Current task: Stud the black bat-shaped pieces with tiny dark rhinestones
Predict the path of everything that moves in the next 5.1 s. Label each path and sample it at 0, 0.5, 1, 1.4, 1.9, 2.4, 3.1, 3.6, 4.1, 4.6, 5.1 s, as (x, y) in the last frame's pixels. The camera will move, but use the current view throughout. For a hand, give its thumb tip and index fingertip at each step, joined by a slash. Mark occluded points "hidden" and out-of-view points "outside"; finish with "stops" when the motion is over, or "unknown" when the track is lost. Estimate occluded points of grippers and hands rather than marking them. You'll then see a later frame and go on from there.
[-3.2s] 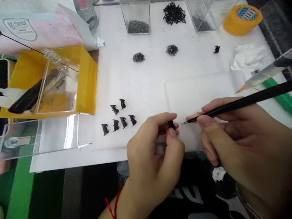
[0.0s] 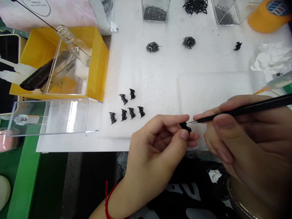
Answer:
black tweezers: (246, 109) (248, 106) (246, 105) (245, 107) (246, 105) (245, 107) (250, 104) (250, 103) (247, 102) (246, 101) (243, 103)
left hand: (193, 132)/(195, 121) (192, 133)/(194, 122) (194, 132)/(196, 121) (206, 116)/(196, 101) (194, 133)/(202, 122) (193, 132)/(200, 120) (192, 133)/(203, 122) (189, 131)/(198, 120) (188, 129)/(198, 119) (190, 129)/(200, 119) (187, 129)/(196, 117)
right hand: (214, 119)/(218, 112) (215, 116)/(217, 109) (215, 116)/(217, 111) (222, 115)/(220, 103) (215, 116)/(216, 109) (218, 116)/(219, 110) (217, 114)/(218, 108) (219, 112)/(218, 105) (216, 115)/(216, 108) (217, 113)/(215, 107) (212, 109)/(212, 107)

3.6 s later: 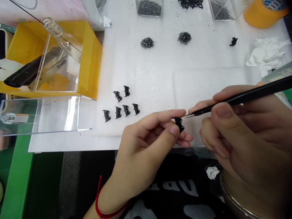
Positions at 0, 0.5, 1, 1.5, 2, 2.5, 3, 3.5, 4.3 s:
black tweezers: (243, 97) (239, 97) (239, 96) (235, 98) (238, 99) (237, 98) (238, 99) (237, 98) (236, 98)
right hand: (212, 108)/(212, 101) (209, 110)/(210, 104) (210, 109)/(208, 102) (205, 105)/(205, 103) (213, 109)/(213, 103) (207, 106)/(206, 101) (212, 110)/(209, 104) (208, 110)/(205, 102) (206, 109)/(204, 107)

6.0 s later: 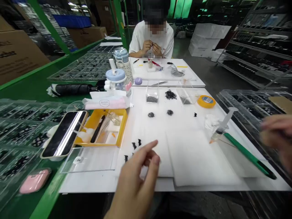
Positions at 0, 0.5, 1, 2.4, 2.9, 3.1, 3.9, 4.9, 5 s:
black tweezers: hidden hidden (190, 100) (173, 103) (188, 114) (189, 118) (192, 119) (193, 123) (194, 123)
black bat-shaped piece: (140, 142) hidden hidden (187, 169) (177, 156) (177, 153) stops
left hand: (157, 155)/(159, 143) (139, 142)/(142, 146) (138, 144)/(144, 142) (188, 173)/(195, 165) (178, 156)/(179, 151) (180, 155)/(180, 150) (181, 152)/(181, 147) (180, 151)/(177, 148) (180, 151)/(177, 148)

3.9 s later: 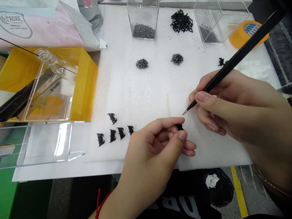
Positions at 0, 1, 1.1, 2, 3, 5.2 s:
black tweezers: (235, 61) (243, 68) (245, 68) (243, 72) (231, 78) (212, 37)
left hand: (190, 131)/(190, 122) (187, 129)/(182, 123) (187, 129)/(182, 125) (187, 129)/(181, 129) (185, 129)/(179, 129) unknown
right hand: (194, 95)/(197, 94) (198, 109)/(200, 102) (198, 109)/(200, 103) (200, 109)/(201, 102) (197, 114)/(196, 105) (184, 47)/(184, 52)

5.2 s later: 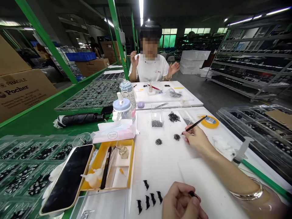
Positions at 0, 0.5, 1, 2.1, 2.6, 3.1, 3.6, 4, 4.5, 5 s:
black tweezers: (195, 125) (194, 124) (194, 124) hidden hidden (217, 166) (218, 163) stops
black bat-shaped piece: hidden hidden (194, 196) hidden hidden hidden (197, 199) (199, 200) stops

